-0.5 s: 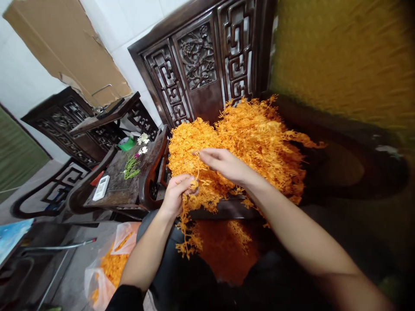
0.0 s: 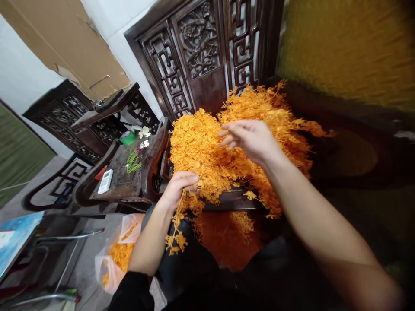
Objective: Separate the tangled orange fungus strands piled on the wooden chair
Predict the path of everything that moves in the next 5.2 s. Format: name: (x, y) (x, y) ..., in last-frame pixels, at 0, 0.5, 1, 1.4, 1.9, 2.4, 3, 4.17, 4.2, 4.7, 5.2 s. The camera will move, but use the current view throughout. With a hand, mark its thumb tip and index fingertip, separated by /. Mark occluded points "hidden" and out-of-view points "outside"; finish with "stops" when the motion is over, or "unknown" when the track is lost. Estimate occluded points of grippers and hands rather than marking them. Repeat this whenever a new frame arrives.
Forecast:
branching orange fungus strand: (188, 210) (185, 213) (189, 207) (187, 207) (184, 206) (180, 184) (190, 176) (187, 177) (187, 179) (196, 180) (174, 184)
right hand: (226, 126)/(222, 123) (202, 154)/(202, 156) (200, 162)/(198, 167) (208, 148)/(207, 153) (217, 146)/(215, 147) (201, 174)/(202, 183) (194, 177)/(198, 175) (198, 172)/(195, 168) (197, 173)/(194, 169) (198, 167)/(197, 170) (234, 127)/(238, 135)

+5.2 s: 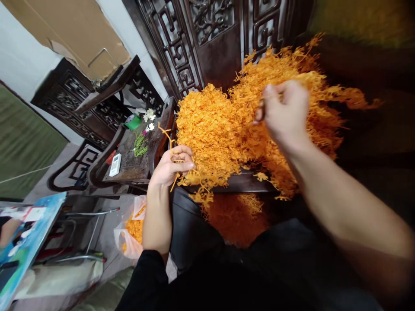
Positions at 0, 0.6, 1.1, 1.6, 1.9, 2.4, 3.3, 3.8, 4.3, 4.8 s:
branching orange fungus strand: (182, 164) (202, 152) (182, 164) (172, 158) (180, 160) (175, 152) (180, 157) (152, 149) (176, 209) (207, 169)
left hand: (198, 163)/(194, 152) (210, 153)/(207, 152) (203, 151)/(200, 159) (194, 148)/(190, 157) (197, 147)/(193, 156) (183, 135)/(180, 143) (190, 137)/(186, 148) (142, 133)/(150, 144) (205, 225)/(211, 210) (193, 162)/(194, 148)
right hand: (251, 98)/(255, 109) (216, 131)/(222, 151) (239, 107)/(233, 119) unknown

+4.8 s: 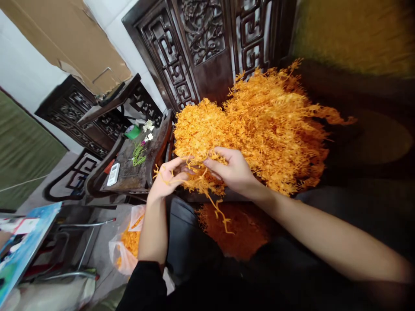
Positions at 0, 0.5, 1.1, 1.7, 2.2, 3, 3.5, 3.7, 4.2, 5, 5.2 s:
branching orange fungus strand: (202, 180) (176, 178) (207, 209) (203, 208) (187, 189) (209, 196) (157, 164) (188, 191) (175, 174) (217, 188) (202, 187)
left hand: (189, 173)/(190, 158) (172, 148)/(172, 152) (203, 164)/(200, 171) (199, 162)/(197, 170) (186, 157)/(186, 164) (189, 163)/(190, 165) (146, 150)/(153, 158) (168, 150)/(171, 157) (161, 149)/(163, 158) (207, 167)/(198, 161) (200, 162)/(194, 166)
right hand: (200, 160)/(204, 162) (199, 175)/(198, 178) (213, 142)/(211, 147) (216, 145)/(217, 149) (206, 168)/(209, 171) (191, 172)/(198, 174) (200, 176)/(219, 188) (200, 170)/(197, 177) (208, 164)/(209, 171) (204, 159)/(205, 163) (218, 147)/(216, 149)

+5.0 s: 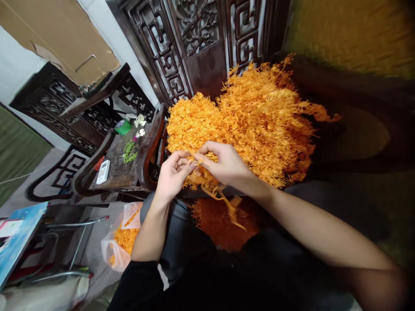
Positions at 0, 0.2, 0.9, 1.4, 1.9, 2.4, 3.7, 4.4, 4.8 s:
branching orange fungus strand: (209, 185) (194, 184) (182, 182) (203, 181) (168, 166) (172, 165) (166, 179) (172, 172) (180, 180)
left hand: (199, 164)/(190, 157) (192, 159)/(186, 163) (186, 155)/(180, 154) (192, 159)/(189, 156) (179, 154)/(169, 144) (188, 160)/(173, 140) (187, 156)/(175, 163) (185, 152)/(177, 157) (190, 157)/(189, 153)
right hand: (196, 156)/(197, 160) (210, 143)/(208, 145) (220, 138)/(216, 135) (194, 161)/(194, 161) (203, 157)/(200, 156) (203, 151)/(202, 151) (206, 146)/(202, 142) (194, 166)/(193, 157) (193, 157)/(196, 157)

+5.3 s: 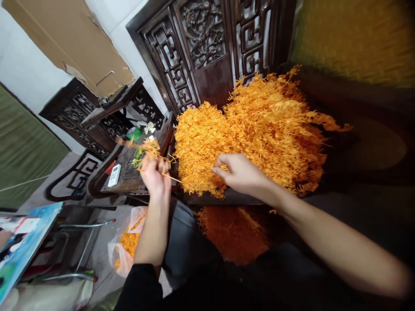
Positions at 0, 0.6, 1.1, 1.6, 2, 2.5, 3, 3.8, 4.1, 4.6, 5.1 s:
branching orange fungus strand: (149, 154) (187, 175) (196, 184) (206, 177) (189, 179) (196, 190) (213, 203) (196, 182) (186, 184) (211, 182) (226, 193)
left hand: (165, 154)/(158, 162) (194, 162)/(188, 167) (198, 167)/(188, 172) (206, 166)/(198, 170) (193, 165)/(184, 172) (197, 169)/(192, 177) (214, 185)/(210, 191) (195, 165)/(196, 162) (181, 154)/(196, 164) (214, 182)/(215, 178) (230, 194)/(230, 192)
right hand: (211, 167)/(213, 170) (208, 156)/(205, 158) (203, 176)/(192, 145) (204, 164)/(201, 165) (230, 126)/(235, 132) (221, 142)/(218, 126) (182, 135)/(185, 120) (182, 117)/(183, 95) (191, 163)/(192, 163) (235, 182)/(230, 182) (239, 201)/(232, 193)

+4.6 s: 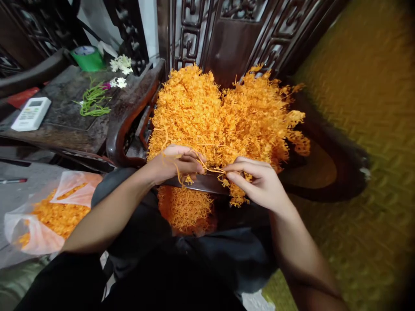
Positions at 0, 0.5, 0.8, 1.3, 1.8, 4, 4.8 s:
branching orange fungus strand: (200, 168) (212, 184) (213, 189) (213, 192) (216, 198) hidden hidden
left hand: (205, 170)/(205, 164) (217, 186)/(216, 183) (223, 180)/(222, 177) (218, 182)/(217, 180) (214, 185)/(215, 186) (247, 181)/(254, 170) (267, 144)/(267, 127)
right hand: (227, 175)/(222, 173) (223, 194)/(218, 185) (225, 181)/(224, 184) (221, 185)/(220, 180) (220, 187)/(218, 184) unknown

